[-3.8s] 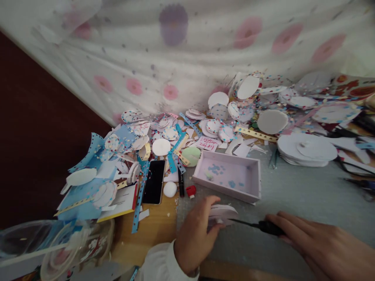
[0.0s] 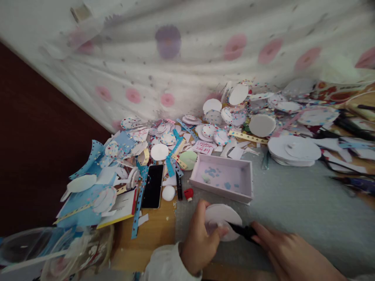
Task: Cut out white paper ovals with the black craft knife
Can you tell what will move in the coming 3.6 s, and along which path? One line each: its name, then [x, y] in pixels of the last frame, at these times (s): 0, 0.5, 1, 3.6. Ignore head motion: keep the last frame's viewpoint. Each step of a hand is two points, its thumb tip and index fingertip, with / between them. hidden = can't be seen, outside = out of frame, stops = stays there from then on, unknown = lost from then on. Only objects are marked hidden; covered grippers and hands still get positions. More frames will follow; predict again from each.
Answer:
black craft knife: [248, 233] [300, 194] [326, 199] [326, 199]
layered white paper oval: [223, 222] [190, 212] [227, 228] [226, 227]
left hand: [225, 233]/[216, 212] [191, 204]/[180, 198] [219, 211]/[219, 204] [222, 217]/[224, 206]
right hand: [263, 239]/[250, 241] [301, 205]/[302, 191] [227, 227]/[232, 235] [226, 220]/[234, 241]

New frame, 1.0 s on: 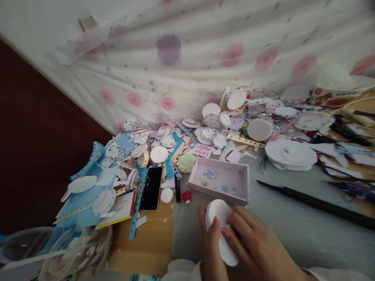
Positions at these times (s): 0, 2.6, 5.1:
left hand: [215, 214]/[215, 207] [218, 219]/[220, 209] [214, 188]/[245, 225]

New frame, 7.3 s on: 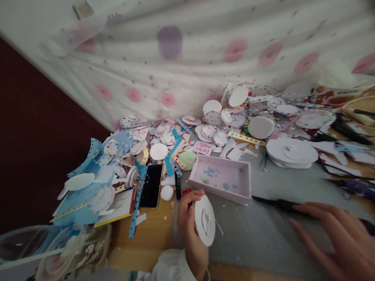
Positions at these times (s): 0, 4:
black craft knife: [296, 208] [314, 211]
layered white paper oval: [204, 220] [223, 227]
left hand: [190, 205]/[199, 200] [224, 224]/[224, 211]
right hand: [293, 224]/[294, 211] [227, 227]/[232, 241]

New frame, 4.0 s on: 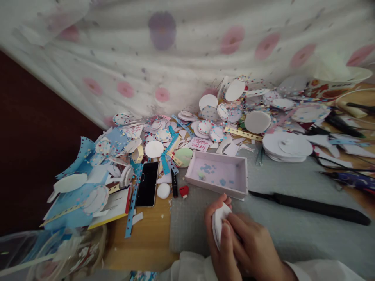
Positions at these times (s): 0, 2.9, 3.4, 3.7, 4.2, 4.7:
black craft knife: [311, 206] hidden hidden [249, 216] [246, 220] [267, 219]
layered white paper oval: [220, 224] [234, 214] [223, 211] [223, 211] [217, 214] [194, 206]
left hand: [221, 221]/[221, 208] [243, 209]/[254, 203] [234, 207]/[241, 204] [225, 199]/[235, 200] [210, 193]/[221, 198] [180, 182]/[189, 183]

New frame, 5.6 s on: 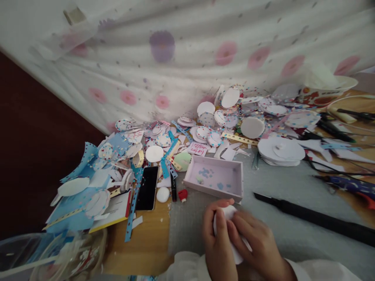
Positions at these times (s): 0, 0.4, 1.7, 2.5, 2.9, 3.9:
layered white paper oval: [229, 229] [227, 231] [223, 224] [222, 215] [219, 218] [220, 229]
left hand: [220, 209]/[228, 207] [215, 204]/[223, 208] [213, 202]/[211, 202] [212, 201]/[214, 202] [213, 206]/[213, 205] [206, 208]/[209, 212]
right hand: [229, 223]/[233, 237] [230, 222]/[233, 238] [233, 237]/[222, 223] [226, 228]/[222, 229] [224, 229]/[223, 231] [217, 230]/[223, 217]

